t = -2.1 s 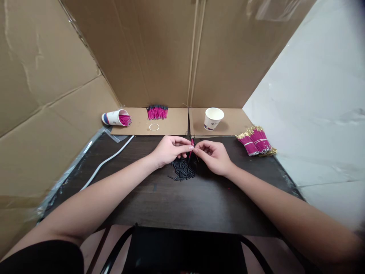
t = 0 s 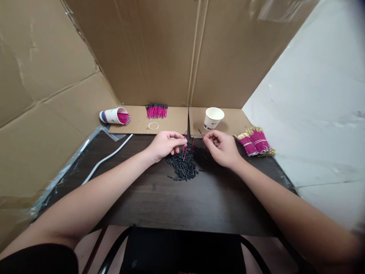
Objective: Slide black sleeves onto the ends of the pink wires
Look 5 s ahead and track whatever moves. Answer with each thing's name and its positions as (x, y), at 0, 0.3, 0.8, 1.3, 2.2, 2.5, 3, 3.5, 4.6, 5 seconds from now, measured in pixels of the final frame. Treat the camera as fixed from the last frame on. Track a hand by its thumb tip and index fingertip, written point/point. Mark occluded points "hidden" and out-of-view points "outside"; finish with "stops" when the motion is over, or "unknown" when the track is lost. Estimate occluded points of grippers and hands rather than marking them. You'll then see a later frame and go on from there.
pink wire: (184, 147) (185, 147) (183, 147) (181, 146) (188, 142) (189, 141) (189, 141) (190, 143) (189, 147) (169, 111)
pink wire: (202, 135) (204, 138) (194, 147) (190, 151) (194, 145) (194, 144) (193, 146) (193, 146) (191, 148) (170, 110)
left hand: (187, 142)/(185, 143) (190, 141)/(188, 143) (185, 139)/(184, 143) (185, 138)/(183, 143) (190, 142)/(188, 141) (191, 141)/(189, 140) (192, 142)/(189, 141) (192, 143)/(189, 142) (187, 147)/(191, 149) (161, 116)/(162, 117)
right hand: (205, 139)/(205, 143) (204, 142)/(202, 143) (199, 150)/(195, 149) (197, 151)/(190, 151) (198, 147)/(198, 149) (199, 147)/(199, 150) (197, 151)/(198, 154) (195, 150)/(193, 152) (197, 150)/(196, 154) (203, 139)/(204, 135)

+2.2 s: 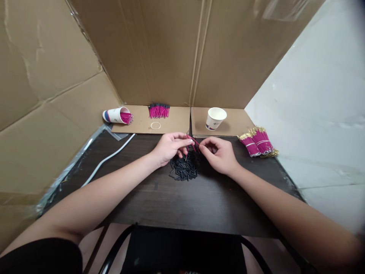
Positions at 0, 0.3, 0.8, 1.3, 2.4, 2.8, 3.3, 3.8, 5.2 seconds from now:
pink wire: (190, 142) (191, 141) (191, 141) (192, 143) (191, 147) (171, 111) hidden hidden hidden
pink wire: (196, 145) (196, 144) (195, 146) (195, 146) (194, 148) (172, 110) hidden hidden hidden
left hand: (193, 142)/(191, 140) (194, 141)/(191, 140) (194, 142)/(191, 141) (195, 143)/(191, 142) (190, 147)/(193, 148) (163, 116)/(164, 117) (156, 114)/(155, 113) (175, 125)/(177, 124) (184, 143)/(186, 139)
right hand: (200, 147)/(200, 149) (201, 147)/(201, 150) (199, 151)/(200, 154) (197, 150)/(195, 152) (199, 150)/(198, 154) (206, 139)/(206, 135) (203, 141)/(204, 139) (203, 143)/(202, 142) (201, 147)/(201, 150)

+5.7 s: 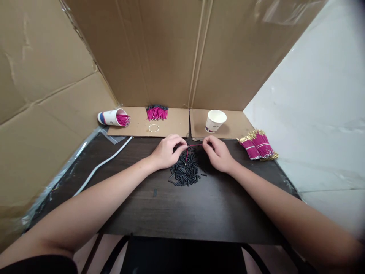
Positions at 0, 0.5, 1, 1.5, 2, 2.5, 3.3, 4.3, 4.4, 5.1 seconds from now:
left hand: (186, 146)/(185, 149) (184, 155)/(184, 156) (184, 163)/(184, 163) (186, 152)/(187, 153) (187, 148)/(187, 149) stops
right hand: (204, 144)/(205, 149) (203, 142)/(200, 139) (201, 143)/(198, 144) (203, 143)/(200, 146) (203, 142)/(201, 144) (203, 142)/(200, 143) (198, 146)/(198, 149) stops

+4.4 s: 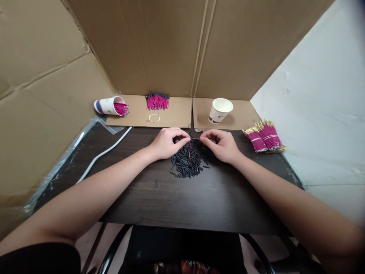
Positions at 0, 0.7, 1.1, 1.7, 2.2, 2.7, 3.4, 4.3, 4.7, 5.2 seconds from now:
left hand: (190, 139)/(190, 140) (189, 140)/(189, 140) (190, 140)/(190, 140) (189, 140)/(189, 140) (189, 139)/(189, 140) (186, 142)/(185, 144) (187, 166)/(187, 166) (186, 135)/(186, 136) (187, 137)/(187, 138) (189, 138)/(189, 139)

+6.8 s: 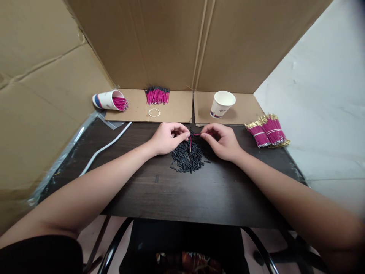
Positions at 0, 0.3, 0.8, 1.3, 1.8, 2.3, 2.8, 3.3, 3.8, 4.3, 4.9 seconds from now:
pink wire: (197, 135) (197, 135) (196, 134) (197, 133) (197, 132) (204, 126) (206, 121) (196, 134) (195, 134) (181, 122) (186, 126)
black sleeve: (192, 135) (192, 134) (191, 134) (192, 133) (193, 133) (198, 126) (201, 118) (193, 126) (195, 125) (178, 111) (186, 117)
left hand: (191, 135)/(190, 137) (191, 135)/(190, 136) (190, 135)/(190, 135) (191, 136)/(190, 135) (191, 135)/(190, 135) (186, 134)/(187, 134) (196, 133)/(195, 134) (199, 130)/(195, 131) (201, 136)/(197, 137) (188, 121)/(184, 126) (191, 128)/(189, 131)
right hand: (201, 134)/(202, 136) (201, 134)/(202, 136) (201, 133)/(202, 136) (202, 132)/(202, 135) (202, 132)/(202, 135) (209, 125)/(210, 128) (209, 122)/(208, 128) (197, 137)/(196, 141) (195, 141)/(197, 148) (194, 148)/(186, 147) (193, 151)/(190, 153)

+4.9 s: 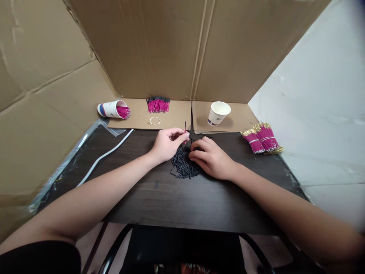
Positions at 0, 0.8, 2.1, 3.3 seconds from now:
pink wire: (185, 133) (185, 133) (192, 139) (195, 143)
pink wire: (190, 149) hidden (209, 137) (204, 138)
left hand: (191, 135)/(189, 138) (189, 134)/(189, 135) (197, 143)/(195, 143) (198, 145)/(197, 144)
right hand: (192, 158)/(189, 159) (193, 156)/(191, 158) (211, 130)/(211, 133) (198, 141)/(200, 145)

